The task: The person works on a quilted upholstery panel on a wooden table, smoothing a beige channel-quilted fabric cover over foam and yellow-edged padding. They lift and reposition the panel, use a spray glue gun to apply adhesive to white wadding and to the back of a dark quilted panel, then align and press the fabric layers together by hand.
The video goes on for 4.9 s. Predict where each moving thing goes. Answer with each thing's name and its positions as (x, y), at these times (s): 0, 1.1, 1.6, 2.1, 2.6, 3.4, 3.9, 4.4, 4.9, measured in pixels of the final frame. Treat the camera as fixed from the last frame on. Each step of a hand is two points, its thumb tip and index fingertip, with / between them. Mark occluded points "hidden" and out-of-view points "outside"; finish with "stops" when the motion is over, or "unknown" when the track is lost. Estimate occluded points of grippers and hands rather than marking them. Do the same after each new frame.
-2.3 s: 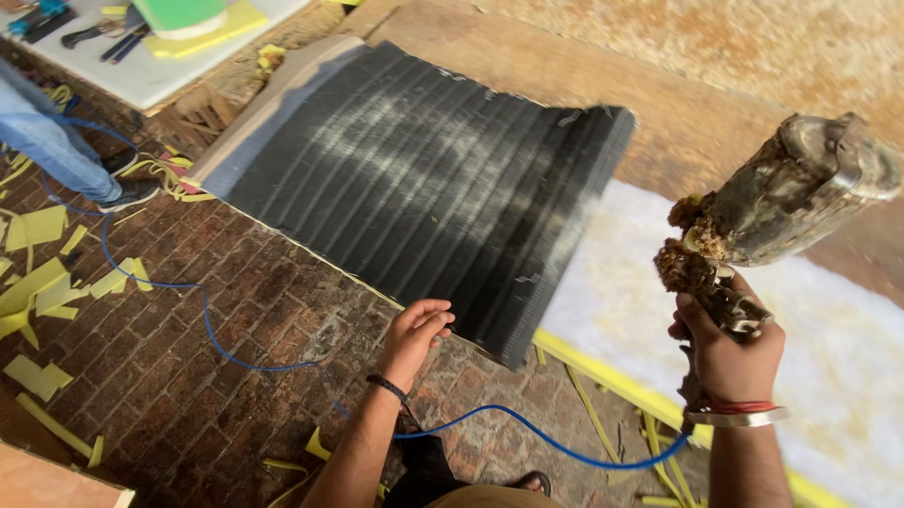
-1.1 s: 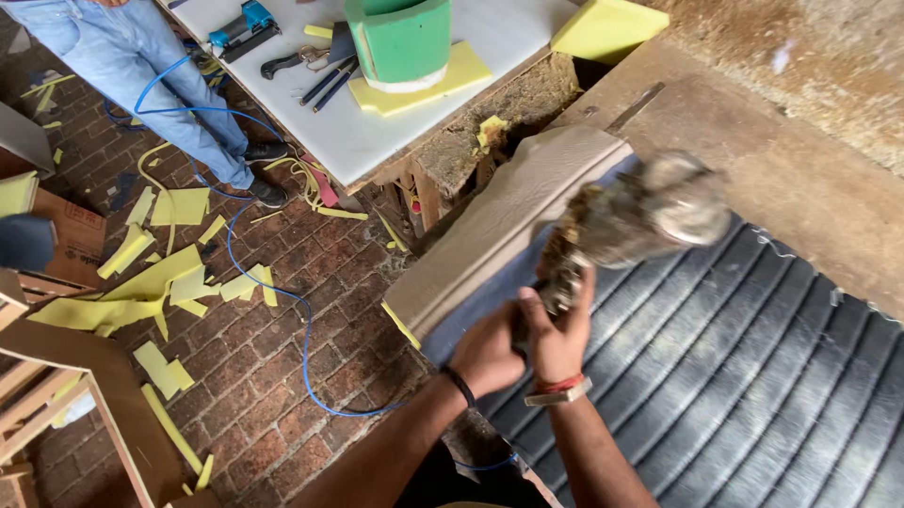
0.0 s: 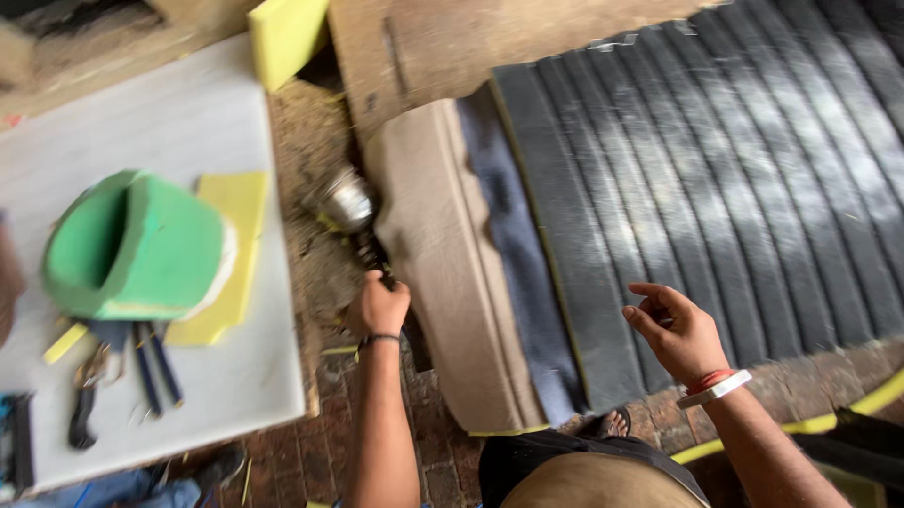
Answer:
glue-encrusted metal spray gun: (353, 212) (567, 252) hidden hidden hidden hidden hidden hidden hidden
beige quilted fabric panel with dark backing: (650, 212) (771, 195) (875, 143) outside outside outside outside outside outside
left hand: (400, 282)/(379, 276) outside (882, 143)/(854, 132) (887, 179)/(851, 138) outside/(891, 56) outside outside outside outside
right hand: (627, 312)/(632, 289) outside unknown

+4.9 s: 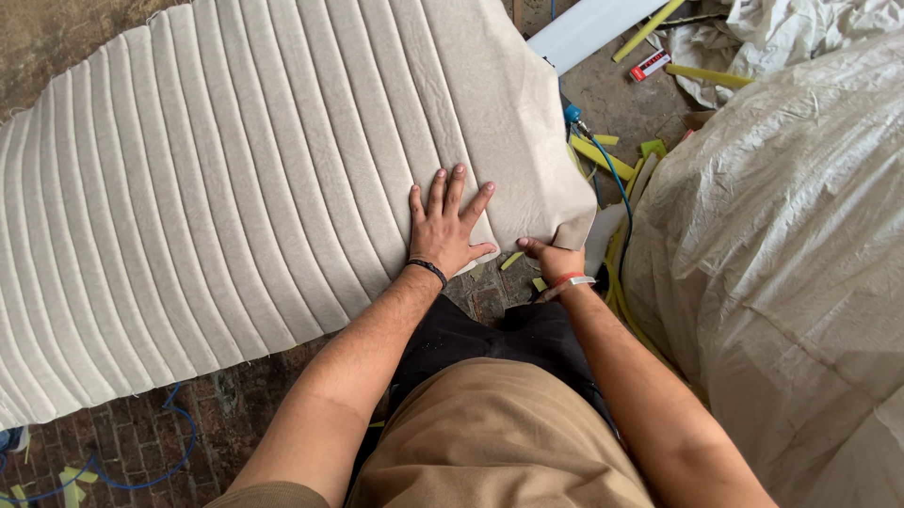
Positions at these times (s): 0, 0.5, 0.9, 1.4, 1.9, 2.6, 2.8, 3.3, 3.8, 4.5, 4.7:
beige quilted fabric panel with dark backing: (275, 198) (245, 205) (265, 194) (265, 194) (265, 194) (265, 194) (265, 194) (281, 192) (263, 184) (249, 238) (249, 238)
left hand: (491, 251)/(491, 181) (434, 230)/(426, 177) (405, 148)/(396, 95) (357, 94)/(357, 49) (349, 34)/(364, 13) (408, 77)/(415, 32) (443, 144)/(453, 88) (456, 277)/(478, 211) (456, 258)/(479, 192) (182, 183)/(163, 140) (159, 153)/(143, 112)
right hand: (513, 232)/(530, 222) (527, 246)/(534, 224) (405, 129)/(403, 88) (399, 32)/outside (381, 43)/(401, 17) (453, 168)/(501, 131) (508, 233)/(556, 214) (544, 255)/(535, 247) (539, 216)/(536, 212) (233, 217)/(248, 164) (200, 161)/(217, 109)

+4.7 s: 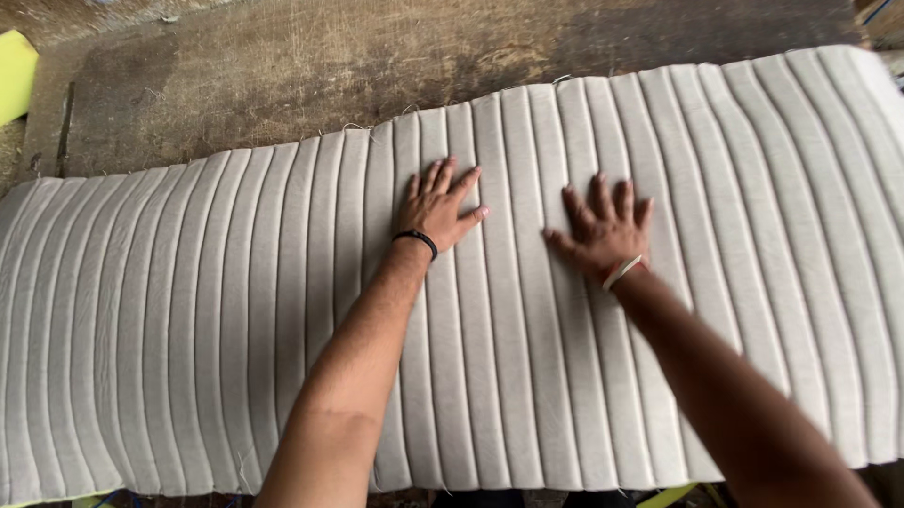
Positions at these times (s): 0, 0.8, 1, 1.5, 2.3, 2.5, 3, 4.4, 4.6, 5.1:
beige quilted fabric panel with dark backing: (438, 289) (438, 289) (438, 289) (438, 289) (438, 289) (438, 289) (438, 289) (438, 289) (379, 252) (326, 267)
left hand: (486, 214)/(476, 169) (534, 404)/(515, 337) (523, 387)/(506, 318) (319, 229)/(283, 204) (521, 391)/(491, 335) (572, 369)/(571, 313) (567, 194)/(541, 151) (282, 367)/(243, 348) (161, 393)/(133, 413) (21, 387)/(43, 405)
right hand: (546, 235)/(569, 186) (435, 219)/(431, 176) (414, 199)/(415, 158) (421, 199)/(423, 157) (548, 346)/(569, 291) (597, 322)/(635, 272) (615, 196)/(645, 150) (333, 270)/(334, 218) (283, 295)/(281, 244) (282, 295)/(279, 244)

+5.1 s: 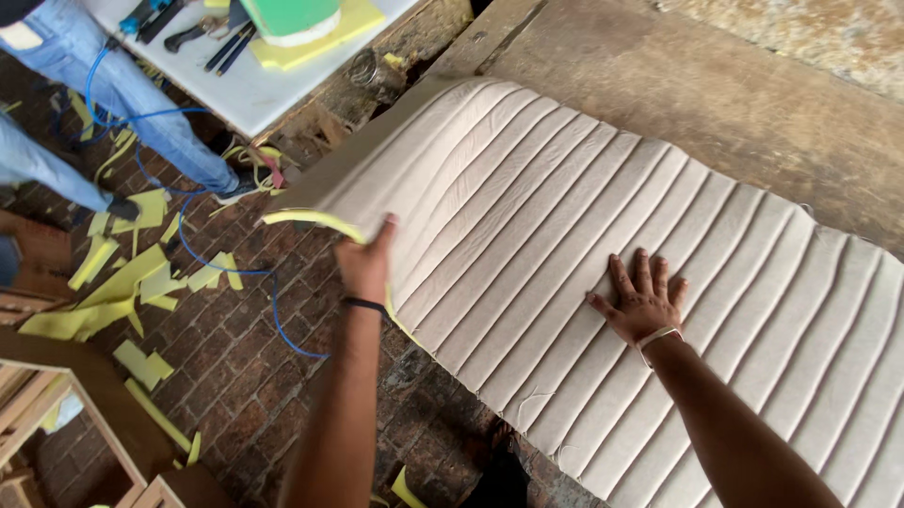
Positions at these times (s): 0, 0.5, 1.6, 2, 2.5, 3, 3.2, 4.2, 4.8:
glue-encrusted metal spray gun: (369, 72) (369, 72) (369, 72) (369, 72) (369, 72) (370, 82) (372, 86) (396, 60) (340, 1)
beige quilted fabric panel with dark backing: (593, 289) (777, 357) outside outside stops
blue air hose: (278, 317) (278, 317) (278, 317) (278, 317) (278, 317) (278, 317) (278, 317) (240, 270) (240, 265)
left hand: (398, 217)/(388, 238) outside/(855, 497) outside (574, 420)/(581, 378) (382, 308)/(385, 276) (330, 214)/(332, 197) (331, 211)/(334, 197) (326, 205)/(331, 194) (354, 156)/(345, 163)
right hand: (587, 298)/(612, 256) (856, 465)/(898, 414) outside (664, 362)/(666, 347) (467, 244)/(466, 232) (372, 113)/(401, 78) (370, 112)/(403, 75) (384, 89)/(420, 68) (330, 27)/outside

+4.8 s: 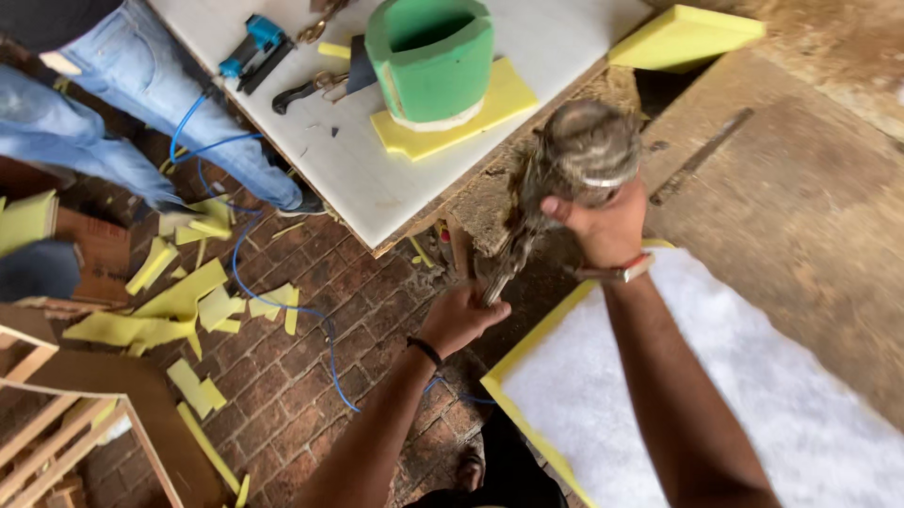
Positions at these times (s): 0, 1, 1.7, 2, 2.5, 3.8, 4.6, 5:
blue air hose: (335, 367) outside outside outside outside outside outside outside
left hand: (513, 317)/(491, 307) outside outside outside outside outside outside outside
right hand: (547, 203)/(588, 133) outside outside outside outside unknown

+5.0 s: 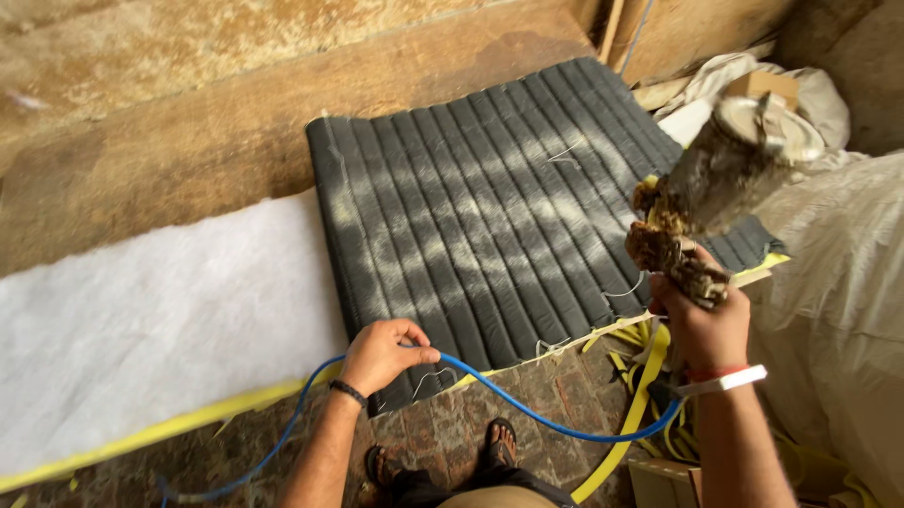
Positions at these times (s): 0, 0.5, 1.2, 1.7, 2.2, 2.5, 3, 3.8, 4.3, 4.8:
glue-encrusted metal spray gun: (702, 198) (873, 139) (835, 176) (572, 173) (508, 149) (412, 158) (309, 124) outside (51, 263) (376, 181)
blue air hose: (449, 360) (498, 339) (506, 369) (412, 393) (382, 391) (350, 409) (264, 417) outside (133, 504) (315, 404)
left hand: (439, 360)/(427, 351) (484, 338)/(470, 337) (493, 374)/(477, 361) (402, 394)/(387, 375) (371, 398)/(355, 376) (338, 413)/(321, 397) (249, 423)/(235, 409) outside outside/(101, 499) (302, 409)/(289, 388)
right hand: (657, 280)/(668, 248) (785, 208)/(802, 190) (767, 241)/(774, 236) (572, 256)/(568, 244) (506, 240)/(505, 216) (428, 241)/(426, 211) (328, 209)/(327, 181) outside (115, 314)/(108, 293) (391, 243)/(393, 229)

